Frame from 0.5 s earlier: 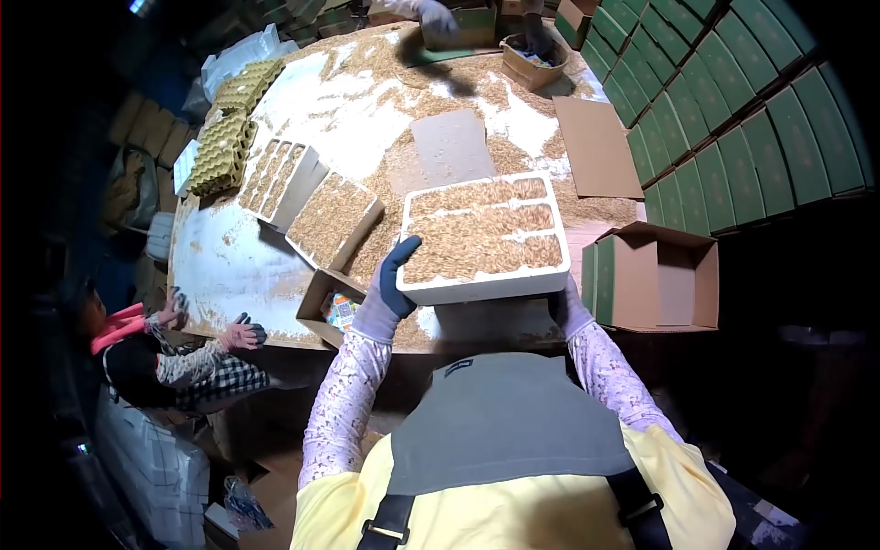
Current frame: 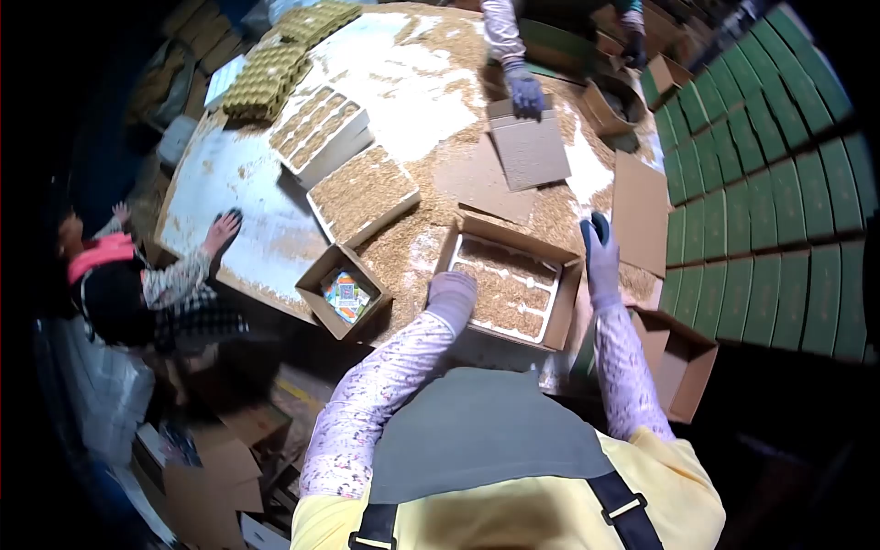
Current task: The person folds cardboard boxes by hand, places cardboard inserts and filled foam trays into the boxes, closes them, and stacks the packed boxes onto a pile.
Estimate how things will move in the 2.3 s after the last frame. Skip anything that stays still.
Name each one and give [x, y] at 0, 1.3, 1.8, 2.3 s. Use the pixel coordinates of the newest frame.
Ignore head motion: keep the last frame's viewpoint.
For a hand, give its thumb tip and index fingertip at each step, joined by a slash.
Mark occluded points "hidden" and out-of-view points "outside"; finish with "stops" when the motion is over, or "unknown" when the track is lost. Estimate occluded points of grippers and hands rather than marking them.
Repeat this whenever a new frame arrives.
white foam tray filled with husks: [505, 287] hidden [551, 288] [551, 288]
flat cardboard insert sheet: [474, 181] [497, 283] stops
left hand: [464, 298]/[458, 289] [424, 254]/[410, 231] [437, 259]/[448, 253] [442, 246]/[460, 259]
right hand: [583, 224]/[590, 217] [521, 334]/[516, 311] [476, 293]/[481, 255] [487, 306]/[484, 271]

